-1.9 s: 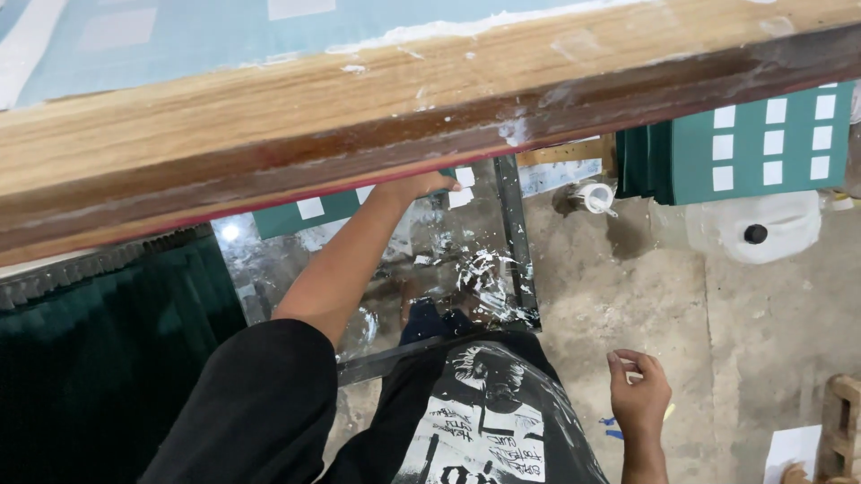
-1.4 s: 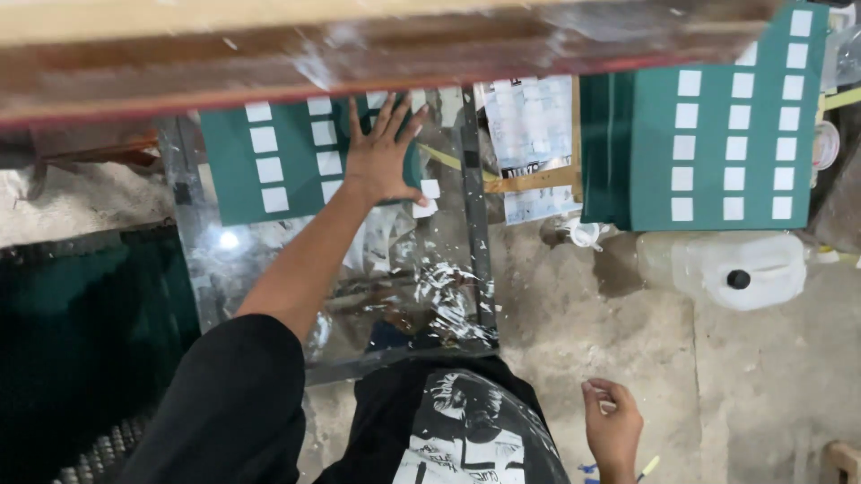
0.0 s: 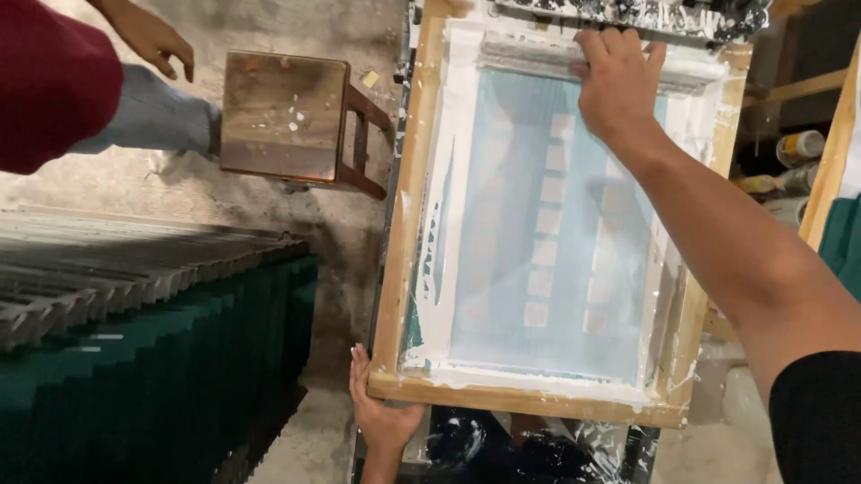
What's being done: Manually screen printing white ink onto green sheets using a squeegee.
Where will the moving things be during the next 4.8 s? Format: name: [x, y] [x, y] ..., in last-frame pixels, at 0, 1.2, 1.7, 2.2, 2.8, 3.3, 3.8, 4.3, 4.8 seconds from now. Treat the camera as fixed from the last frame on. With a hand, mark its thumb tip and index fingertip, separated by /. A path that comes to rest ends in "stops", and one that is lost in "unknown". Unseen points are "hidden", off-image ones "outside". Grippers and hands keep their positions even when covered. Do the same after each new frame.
wooden screen printing frame: [554, 215] [528, 234] [515, 219] [532, 177] [576, 227] hidden outside stops
ink-covered squeegee: [599, 60] [530, 357] [526, 246] [558, 4] outside outside stops
green sheet with white squares: outside outside outside outside outside outside [832, 316] [727, 338] [480, 285]
left hand: [428, 386]/[368, 359] [418, 327]/[336, 304] [403, 330]/[344, 316] [389, 352]/[335, 331] [425, 384]/[339, 355] [174, 342]/[96, 189] [689, 287]/[658, 267] [564, 282]/[564, 270] [368, 251]/[325, 240]
right hand: [579, 70]/[582, 48] [512, 315]/[509, 284] [522, 211]/[531, 184] [563, 48]/[576, 6] [659, 9]/outside [829, 442]/[825, 441] [571, 473]/[582, 473] [639, 466]/[654, 463] [678, 472]/[677, 461]

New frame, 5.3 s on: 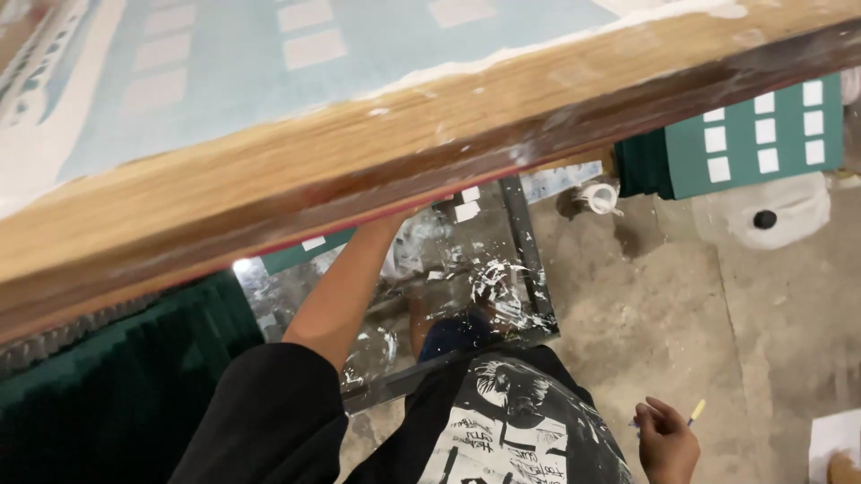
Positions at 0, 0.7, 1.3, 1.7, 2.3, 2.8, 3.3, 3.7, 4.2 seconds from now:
wooden screen printing frame: [350, 94] [350, 94] outside outside [360, 22] [359, 7] outside [307, 41] [312, 6]
ink-covered squeegee: outside outside outside outside outside outside [310, 39] [293, 149] [259, 12]
green sheet with white squares: [307, 247] [331, 177] [307, 101] stops
left hand: [458, 192]/[449, 157] [445, 190]/[421, 119] [368, 88]/outside outside [318, 244]/[247, 221] [304, 239]/[240, 214] [308, 225]/[233, 202] [317, 222]/[217, 209] [297, 223]/[228, 207]
right hand: [641, 407]/[648, 402] [625, 407]/[633, 402] [626, 339]/[637, 331] [781, 76]/[768, 77] outside outside [401, 100]/[398, 86] [398, 173]/[391, 154] [378, 79]/[376, 48]

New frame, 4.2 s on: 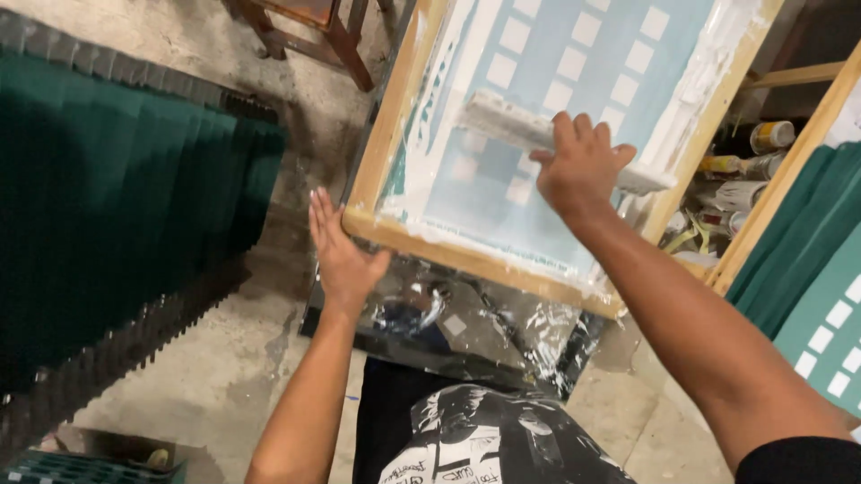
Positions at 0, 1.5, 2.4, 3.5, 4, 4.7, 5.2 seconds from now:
wooden screen printing frame: [558, 101] [593, 39] [530, 102] [530, 102] [530, 102] [530, 102] [538, 115]
ink-covered squeegee: [568, 144] outside stops
green sheet with white squares: [834, 336] [834, 336] [792, 332] [510, 279] [564, 250] [821, 201] [821, 201]
left hand: [388, 241]/[334, 200] [298, 135]/outside [602, 223]/[590, 221] [549, 252]/[550, 188] [548, 235]/[561, 161] outside [404, 257]/[332, 186]
right hand: [536, 153]/[555, 129] [815, 356]/[821, 360] [548, 441]/[555, 440] [609, 433]/[616, 431] [611, 449]/[617, 450] [732, 366]/[744, 366] [694, 6]/outside

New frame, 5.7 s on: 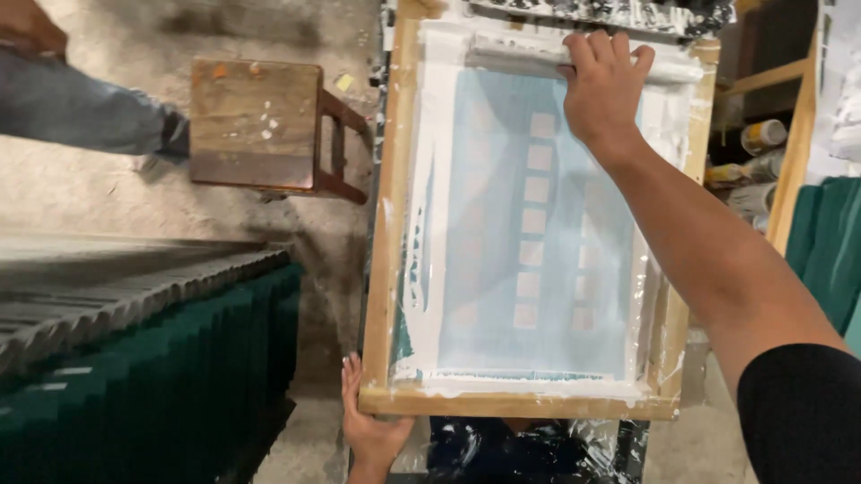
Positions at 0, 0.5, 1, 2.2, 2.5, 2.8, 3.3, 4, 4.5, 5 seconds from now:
wooden screen printing frame: [535, 215] [524, 214] [533, 196] [538, 221] [533, 219] [550, 212] outside outside stops
ink-covered squeegee: [585, 60] [571, 139] [544, 326] [593, 111] [577, 72] [598, 45] hidden hidden hidden hidden
green sheet with white squares: outside outside outside outside outside outside outside [782, 330] [471, 332] [429, 337]
left hand: [416, 396]/[362, 364] [401, 381]/[349, 355] [409, 354]/[345, 323] [395, 377]/[349, 361] [390, 381]/[343, 361] [402, 378]/[344, 357] [368, 413]/[234, 367] [655, 315]/[634, 308] [374, 336]/[361, 348] [548, 350]/[540, 304]
right hand: [571, 66]/[573, 49] [556, 141]/[558, 123] [532, 309]/[531, 294] [557, 124]/[566, 90] [553, 81]/[561, 40] [596, 56]/[643, 4] outside outside outside outside

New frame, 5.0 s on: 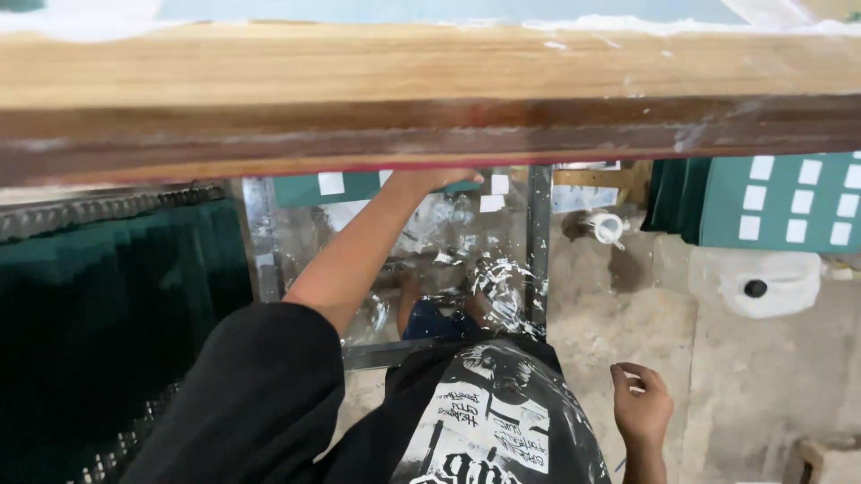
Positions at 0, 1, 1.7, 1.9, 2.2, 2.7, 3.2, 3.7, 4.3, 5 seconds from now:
wooden screen printing frame: [430, 74] [430, 74] [460, 28] [460, 23] [454, 10] [446, 11] [437, 15] [424, 40] outside outside
ink-covered squeegee: hidden hidden outside outside outside outside [475, 128] [471, 138] outside hidden
green sheet with white squares: [363, 186] outside stops
left hand: [478, 180]/[470, 143] outside [346, 213]/[261, 170] [358, 206]/[292, 174] [356, 200]/[298, 167] [350, 200]/[293, 168] [363, 196]/[279, 161] [359, 194]/[259, 164] [332, 179]/[273, 154] [336, 176]/[260, 142]
right hand: [615, 369]/[620, 367] [625, 354]/[650, 343] outside outside outside outside [464, 139]/[459, 121] [456, 160]/[462, 126] outside unknown

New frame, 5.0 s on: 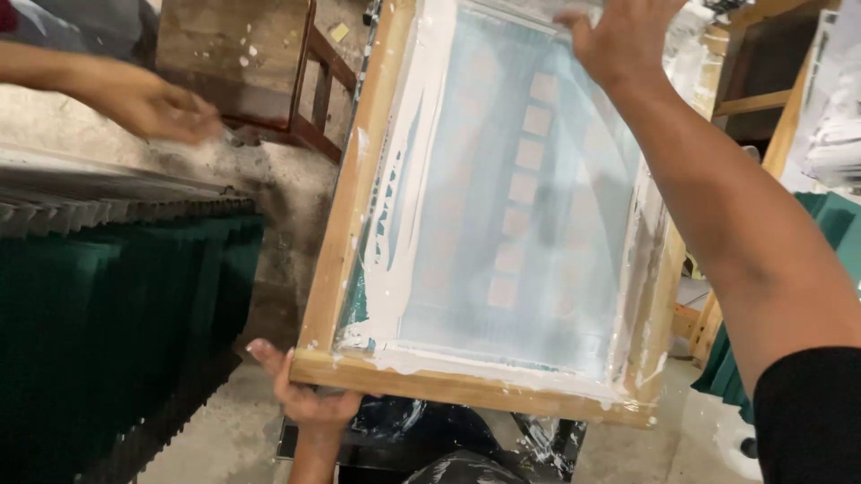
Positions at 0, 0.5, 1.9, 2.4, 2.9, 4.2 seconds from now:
wooden screen printing frame: [518, 195] [642, 384] [569, 367] [569, 367] [569, 367] [533, 201]
green sheet with white squares: outside outside [461, 404] [429, 360] [465, 305] hidden
left hand: [373, 378]/[293, 351] [239, 465]/outside [336, 301]/[311, 288] [531, 329]/[517, 270] [522, 314]/[557, 226] [397, 364]/[341, 337]

